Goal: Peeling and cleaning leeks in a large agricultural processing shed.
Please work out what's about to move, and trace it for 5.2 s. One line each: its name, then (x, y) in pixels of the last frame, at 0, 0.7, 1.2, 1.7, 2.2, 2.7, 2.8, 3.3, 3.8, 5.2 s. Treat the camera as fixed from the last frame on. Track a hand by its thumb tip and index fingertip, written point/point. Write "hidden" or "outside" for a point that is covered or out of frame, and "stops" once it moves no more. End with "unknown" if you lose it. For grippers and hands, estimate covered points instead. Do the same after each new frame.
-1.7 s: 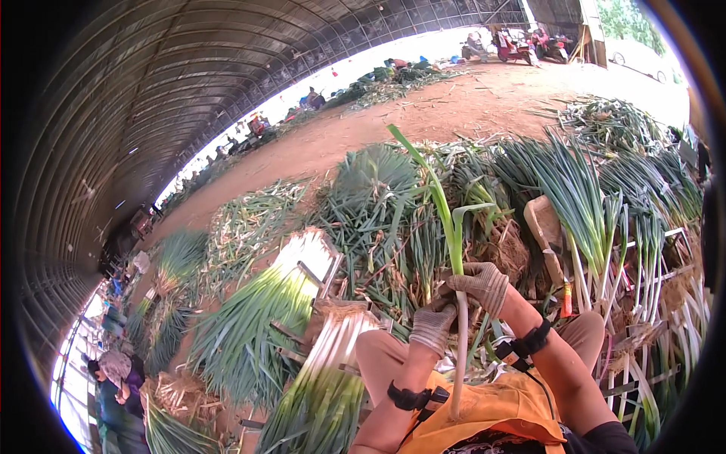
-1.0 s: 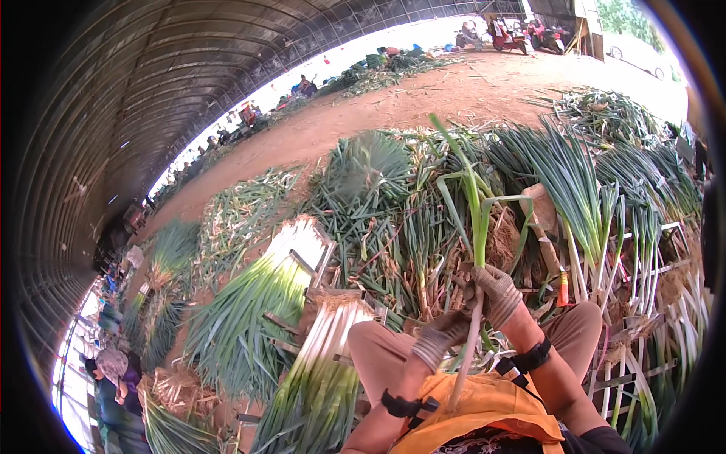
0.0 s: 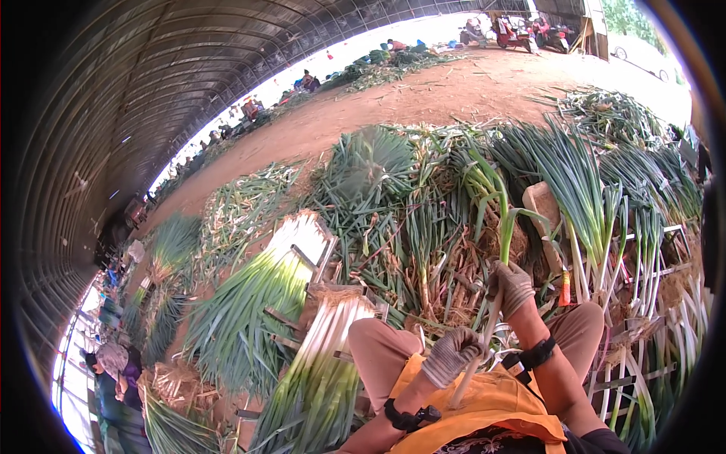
thin leek with few leaves: (504, 257) (547, 224) (521, 268) (532, 263) (527, 263) (522, 264) (521, 265) (513, 271) (523, 270) (552, 266)
left hand: (481, 345)/(479, 343) (488, 345)/(491, 336) (483, 377)/(480, 381) (482, 374)/(484, 377) (481, 372)/(477, 380) (482, 379)/(481, 376) (482, 380)/(481, 378) (482, 379)/(477, 377) (484, 377)/(490, 374) (475, 369)/(486, 376)
right hand: (498, 262)/(494, 268) (546, 215)/(544, 221) (514, 268)/(509, 272) (526, 265)/(520, 265) (521, 268)/(515, 265) (518, 270)/(512, 265) (517, 270)/(511, 266) (510, 279)/(503, 271) (520, 275)/(510, 269) (543, 269)/(529, 258)

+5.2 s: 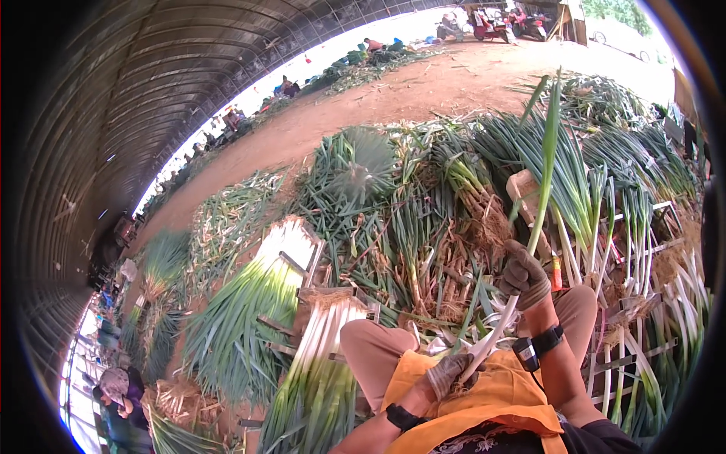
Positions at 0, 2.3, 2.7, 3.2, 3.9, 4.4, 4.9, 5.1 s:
thin leek with few leaves: (532, 247) (606, 206) (660, 180) (617, 187) (554, 251) (648, 196) hidden hidden
left hand: (466, 358)/(478, 364) (471, 367)/(463, 368) (451, 342)/(450, 349) (443, 347)/(443, 356) (342, 320)/(338, 313) (343, 326)/(338, 320) (351, 319)/(347, 316) (350, 322)/(349, 318)
right hand: (522, 251)/(507, 242) (587, 179)/(583, 187) (672, 163)/(667, 160) (405, 13)/outside (553, 268)/(555, 267) (652, 200)/(657, 197) (493, 275)/(494, 273) (462, 292)/(463, 290)

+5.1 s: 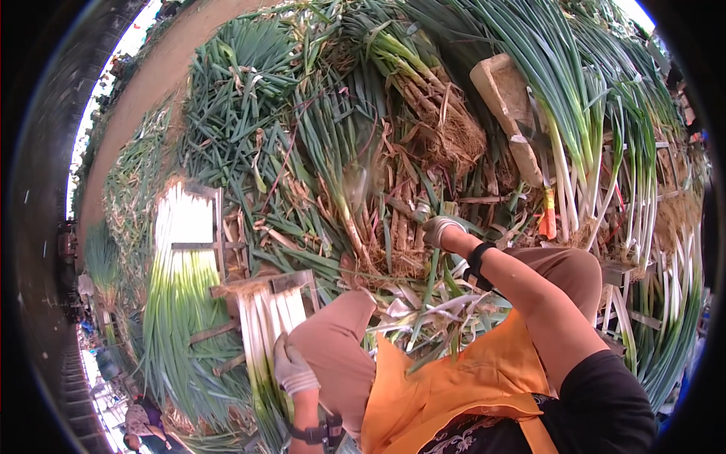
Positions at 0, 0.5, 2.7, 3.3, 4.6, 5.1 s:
thick leek with broad leaves: (340, 201) (340, 201) (340, 201) (340, 201) (411, 205) (433, 292)
left hand: (287, 348)/(282, 336) (286, 337)/(283, 326) (293, 328)/(289, 316) (371, 259)/(370, 258) (451, 253)/(447, 258) (411, 287)/(416, 283)
right hand: (425, 238)/(425, 232) (407, 209)/(409, 203) (607, 243)/(607, 245) (396, 244)/(392, 235) (453, 238)/(451, 236) (445, 336)/(446, 329)

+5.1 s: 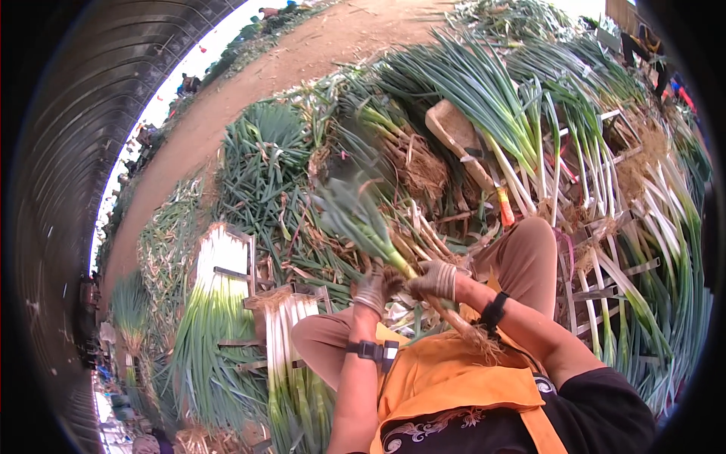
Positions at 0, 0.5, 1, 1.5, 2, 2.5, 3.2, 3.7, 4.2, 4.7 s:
thick leek with broad leaves: (391, 254) (307, 233) (331, 257) (330, 259) (358, 235) (359, 237) (367, 234) (401, 210) (345, 262) (308, 276)
left hand: (380, 259)/(387, 262) (287, 227)/(290, 218) (335, 273)/(341, 265) (349, 290)/(360, 278) (371, 274)/(377, 266) (397, 305)/(391, 303) (391, 298)/(388, 292) (393, 373)/(400, 365) (334, 269)/(334, 253) (303, 267)/(299, 249)
right hand: (407, 285)/(411, 286) (417, 281)/(415, 280) (357, 258)/(336, 230) (444, 231)/(446, 228) (361, 249)/(356, 237) (358, 244)/(359, 236) (367, 237)/(370, 234) (402, 209)/(401, 214) (357, 286)/(357, 283) (337, 296)/(343, 300)

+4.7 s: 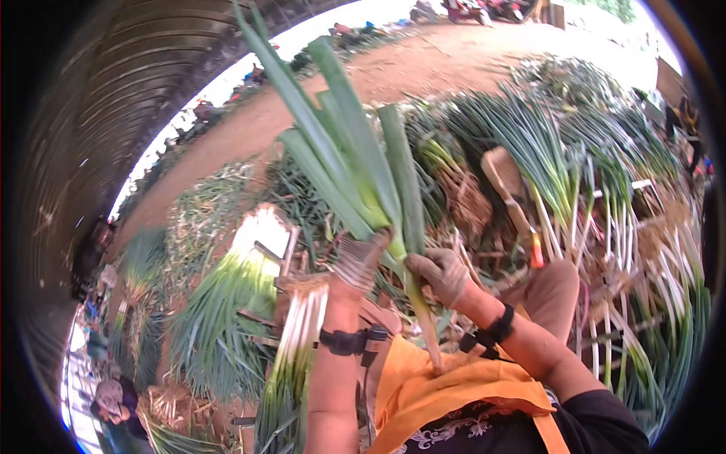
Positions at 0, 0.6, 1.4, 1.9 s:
thick leek with broad leaves: (391, 238) (399, 223) (377, 231) (409, 260)
left hand: (392, 228)/(388, 216) (403, 223)/(398, 228) (382, 233)/(387, 243) (415, 272)/(422, 263)
right hand: (412, 260)/(412, 269) (454, 292)/(450, 285) (433, 342)/(432, 335) (476, 345)/(469, 344)

